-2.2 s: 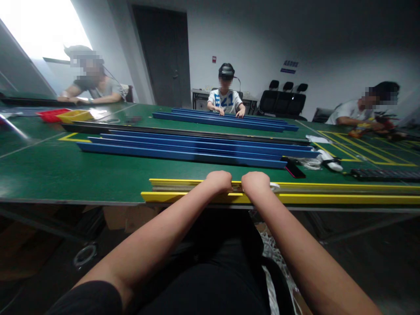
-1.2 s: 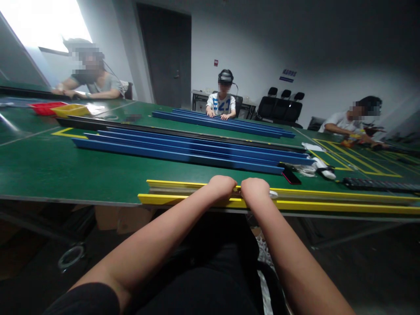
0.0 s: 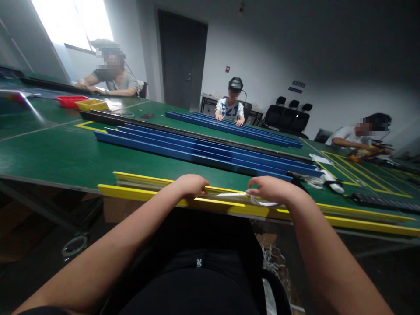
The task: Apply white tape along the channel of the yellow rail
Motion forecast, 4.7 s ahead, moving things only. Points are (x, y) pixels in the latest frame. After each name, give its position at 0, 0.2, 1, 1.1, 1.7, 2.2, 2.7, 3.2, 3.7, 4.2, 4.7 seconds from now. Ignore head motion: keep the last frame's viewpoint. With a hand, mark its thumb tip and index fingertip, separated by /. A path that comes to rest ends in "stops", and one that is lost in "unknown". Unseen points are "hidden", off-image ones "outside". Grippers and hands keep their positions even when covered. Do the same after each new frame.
long yellow rail: (279, 207) (279, 207) (277, 208) (278, 207) (276, 207) (275, 208) (274, 208) (271, 207) (268, 207) (266, 206) (263, 205)
white tape roll: (264, 199) (277, 201) (285, 202) (285, 203) (290, 204) stops
left hand: (206, 194)/(204, 191) (206, 194)/(204, 191) (206, 194)/(204, 191) (207, 194)/(204, 191) (208, 195)/(204, 191) (208, 195)/(205, 191) (212, 195)/(209, 192) (218, 196)/(215, 193) (220, 196)/(218, 193) (228, 198)/(225, 193) (234, 199)/(231, 194)
right hand: (248, 193)/(249, 189) (259, 196)/(261, 192) (259, 202)/(266, 198) (259, 202)/(266, 198) (261, 201)/(265, 199) stops

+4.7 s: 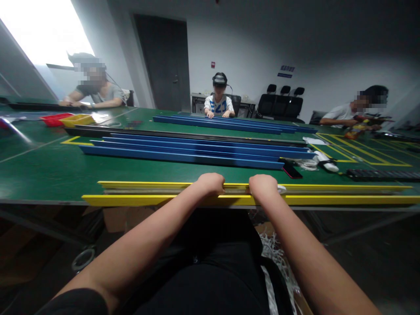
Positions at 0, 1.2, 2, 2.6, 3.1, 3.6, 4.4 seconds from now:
long yellow rail: (253, 194) (248, 193) (250, 194) (225, 195) stops
white tape roll: (279, 189) (278, 189) (280, 190) (248, 188) (220, 189) (267, 189) hidden
left hand: (223, 192)/(221, 188) (239, 193)/(236, 187) (246, 193)/(244, 190) (214, 192)/(212, 190) (202, 192)/(202, 190) stops
right hand: (253, 188)/(254, 187) (255, 185)/(254, 186) (255, 185)/(254, 188) (222, 187)/(224, 188) (213, 188)/(217, 187) (248, 184)/(250, 181) (255, 193)/(266, 188)

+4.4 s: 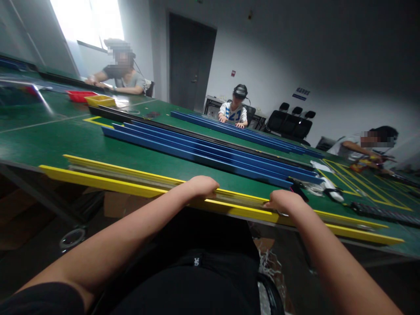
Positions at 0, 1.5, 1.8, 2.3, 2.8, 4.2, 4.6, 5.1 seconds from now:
long yellow rail: (232, 203) (229, 202) (227, 201) (228, 202) (224, 200) (221, 199) (218, 198) (227, 202)
left hand: (215, 196)/(214, 193) (217, 197)/(215, 194) (221, 198)/(219, 194) (226, 199)/(223, 195) (233, 201)/(230, 196) (254, 206)/(250, 200) (265, 209)/(257, 201) (264, 208)/(260, 204)

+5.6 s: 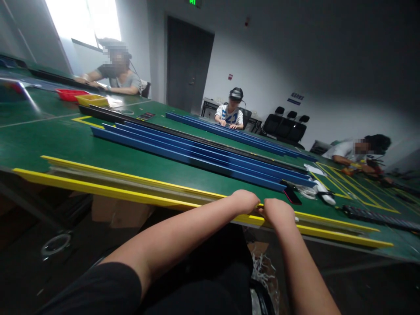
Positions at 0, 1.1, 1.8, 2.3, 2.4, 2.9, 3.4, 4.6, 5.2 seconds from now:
long yellow rail: (215, 204) (172, 190) (172, 190) (170, 189) (169, 190) (158, 188) (156, 189) (155, 187) (159, 189)
white tape roll: (295, 219) (227, 198) (271, 211) (281, 211) (284, 211) (281, 210) (281, 210) (280, 211) (283, 213)
left hand: (253, 209)/(253, 209) (210, 198)/(211, 196) (211, 198)/(212, 196) (210, 198)/(211, 196) (211, 198)/(211, 196) (212, 200)/(211, 195) (217, 200)/(215, 196) (247, 208)/(241, 201) (249, 207)/(248, 204)
right hand: (260, 210)/(267, 210) (222, 195)/(225, 197) (253, 205)/(259, 203) (250, 205)/(258, 205) (250, 206)/(258, 204) (251, 207)/(257, 204) (252, 208)/(257, 204) (257, 204)/(257, 202) (257, 203)/(258, 205)

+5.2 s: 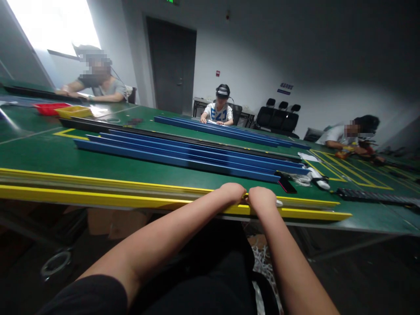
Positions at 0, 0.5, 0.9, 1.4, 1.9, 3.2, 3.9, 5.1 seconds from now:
long yellow rail: (150, 195) (128, 193) (114, 192) (112, 189) (114, 190) (112, 191) (114, 192) (115, 193)
white tape roll: (276, 204) (257, 201) (234, 200) (264, 202) hidden (278, 203) (278, 203) (275, 206)
left hand: (244, 202)/(243, 199) (224, 200)/(220, 199) (200, 197)/(201, 197) (200, 197)/(201, 196) (199, 197)/(200, 195) (209, 200)/(208, 195) (229, 202)/(227, 198) (239, 203)/(238, 201)
right hand: (251, 197)/(253, 199) (224, 198)/(232, 197) (223, 195)/(224, 192) (249, 196)/(251, 193) (245, 203)/(257, 199) (248, 202)/(254, 198) (251, 200)/(254, 198) (245, 201)/(250, 200)

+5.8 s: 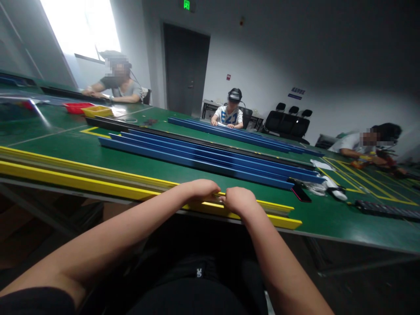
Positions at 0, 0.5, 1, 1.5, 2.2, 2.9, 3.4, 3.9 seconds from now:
long yellow rail: (95, 179) (92, 179) (93, 179) (93, 179) (95, 178) (97, 180) (100, 181) (104, 182)
white tape roll: (277, 211) (264, 208) (271, 211) (287, 209) (286, 211) stops
left hand: (218, 200)/(215, 199) (215, 201)/(215, 197) (215, 200)/(215, 197) (215, 200)/(215, 197) (216, 201)/(215, 197) (226, 203)/(226, 200) (236, 205)/(235, 202) (249, 209)/(246, 204)
right hand: (222, 199)/(230, 199) (249, 203)/(248, 200) (255, 206)/(265, 204) (255, 207)/(261, 205) (257, 207)/(260, 204) (260, 205)/(259, 203) (258, 205)/(259, 203) (256, 203)/(260, 202)

